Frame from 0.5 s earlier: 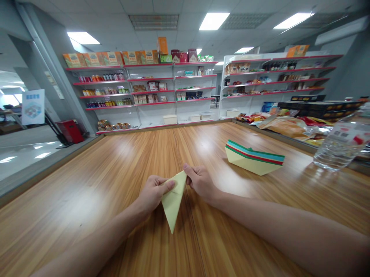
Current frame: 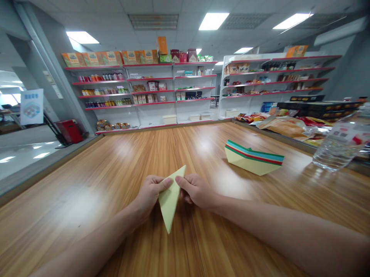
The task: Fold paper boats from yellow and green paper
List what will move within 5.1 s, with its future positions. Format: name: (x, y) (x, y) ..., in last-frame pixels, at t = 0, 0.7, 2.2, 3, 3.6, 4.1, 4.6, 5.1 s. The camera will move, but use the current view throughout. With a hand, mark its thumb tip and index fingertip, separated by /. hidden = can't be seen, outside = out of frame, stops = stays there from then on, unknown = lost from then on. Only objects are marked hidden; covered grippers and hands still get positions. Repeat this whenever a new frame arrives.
folded yellow paper: (171, 199) (168, 214) (163, 227) (165, 221) (164, 217) (155, 193) (154, 191) (168, 206)
left hand: (175, 180)/(176, 193) (175, 176)/(161, 197) (180, 183)/(174, 203) (170, 183)/(161, 197) (163, 180)/(158, 195) (143, 173)/(141, 186) (141, 173)/(139, 185) (161, 177)/(155, 194)
right hand: (177, 175)/(183, 194) (168, 195)/(180, 217) (175, 177)/(189, 199) (163, 221)/(178, 251) (161, 229)/(176, 257) (162, 217)/(173, 240) (168, 220)/(179, 231) (164, 231)/(184, 240)

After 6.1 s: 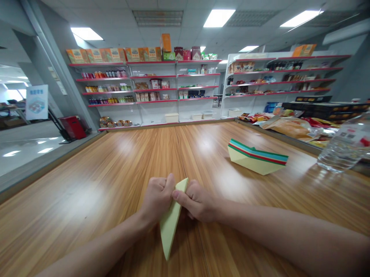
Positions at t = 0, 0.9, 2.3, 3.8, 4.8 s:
folded yellow paper: (171, 216) (172, 216) (173, 220) (170, 203) (162, 190)
left hand: (175, 176)/(165, 196) (173, 177)/(165, 195) (178, 178)/(169, 196) (165, 171)/(159, 188) (156, 170)/(154, 181)
right hand: (173, 194)/(187, 216) (178, 172)/(186, 196) (179, 178)/(187, 203) (170, 217)/(179, 231) (169, 225)/(182, 237)

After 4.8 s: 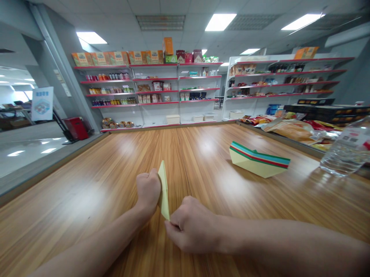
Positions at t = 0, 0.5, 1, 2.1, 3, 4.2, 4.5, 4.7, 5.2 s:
folded yellow paper: (164, 192) (163, 192) (164, 200) (178, 186) (177, 183) (179, 176) (180, 178) (180, 180) (184, 187)
right hand: (171, 227)/(183, 239) (169, 229)/(182, 238) (163, 218)/(182, 230) (177, 183)/(177, 178) (184, 172)/(177, 172) (184, 167)/(187, 177) (183, 169)/(187, 177) (182, 173)/(190, 179) (180, 176)/(180, 171)

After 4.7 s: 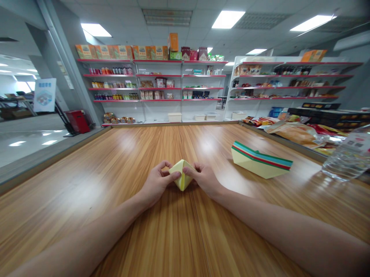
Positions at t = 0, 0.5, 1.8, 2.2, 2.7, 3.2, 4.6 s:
folded yellow paper: (182, 175) (186, 182) (179, 180) (178, 185) (181, 175) (183, 174) (179, 190)
left hand: (179, 173)/(173, 170) (185, 178)/(182, 176) (180, 171)/(183, 177) (179, 169)/(176, 183) (182, 173)/(185, 175) (181, 176)/(185, 162) (181, 171)/(177, 190)
right hand: (184, 168)/(192, 175) (183, 171)/(182, 167) (178, 177)/(185, 190) (180, 175)/(189, 191) (185, 166)/(187, 180) (188, 164)/(185, 182) (178, 178)/(185, 197)

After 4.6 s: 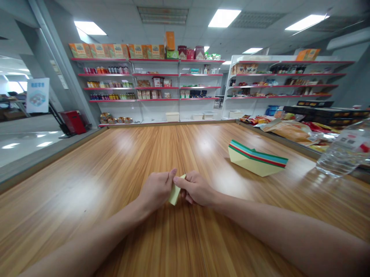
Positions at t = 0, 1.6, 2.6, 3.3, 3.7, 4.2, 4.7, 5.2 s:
folded yellow paper: (176, 191) (176, 191) (176, 183) (176, 183) (176, 182) (183, 176) (177, 188) (176, 185)
left hand: (177, 171)/(174, 190) (171, 164)/(170, 182) unknown
right hand: (175, 178)/(182, 197) (165, 198)/(178, 214) (174, 190)/(182, 199) (174, 191)/(181, 198) (175, 189)/(181, 197) (177, 176)/(183, 192) (179, 177)/(181, 189) (174, 186)/(182, 196)

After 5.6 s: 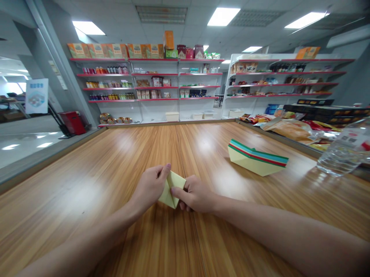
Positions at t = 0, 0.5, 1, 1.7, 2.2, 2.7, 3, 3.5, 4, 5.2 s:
folded yellow paper: (172, 190) (165, 190) (168, 215) (175, 172) (172, 175) (173, 175) (173, 174) (173, 175) (172, 177) (172, 189)
left hand: (171, 164)/(163, 181) (161, 158)/(154, 179) (173, 165)/(164, 189) (172, 167)/(171, 169) (170, 172)/(170, 174) (170, 173)/(173, 163) (170, 174)/(175, 163) (167, 170)/(173, 163) (170, 171)/(172, 165) (175, 176)/(179, 177)
right hand: (171, 190)/(179, 206) (166, 204)/(178, 215) (163, 234)/(181, 248) (174, 176)/(178, 192) (178, 175)/(177, 174) (181, 172)/(175, 163) (182, 171)/(174, 163) (183, 173)/(174, 163) (181, 175)/(175, 164) (182, 180)/(186, 186)

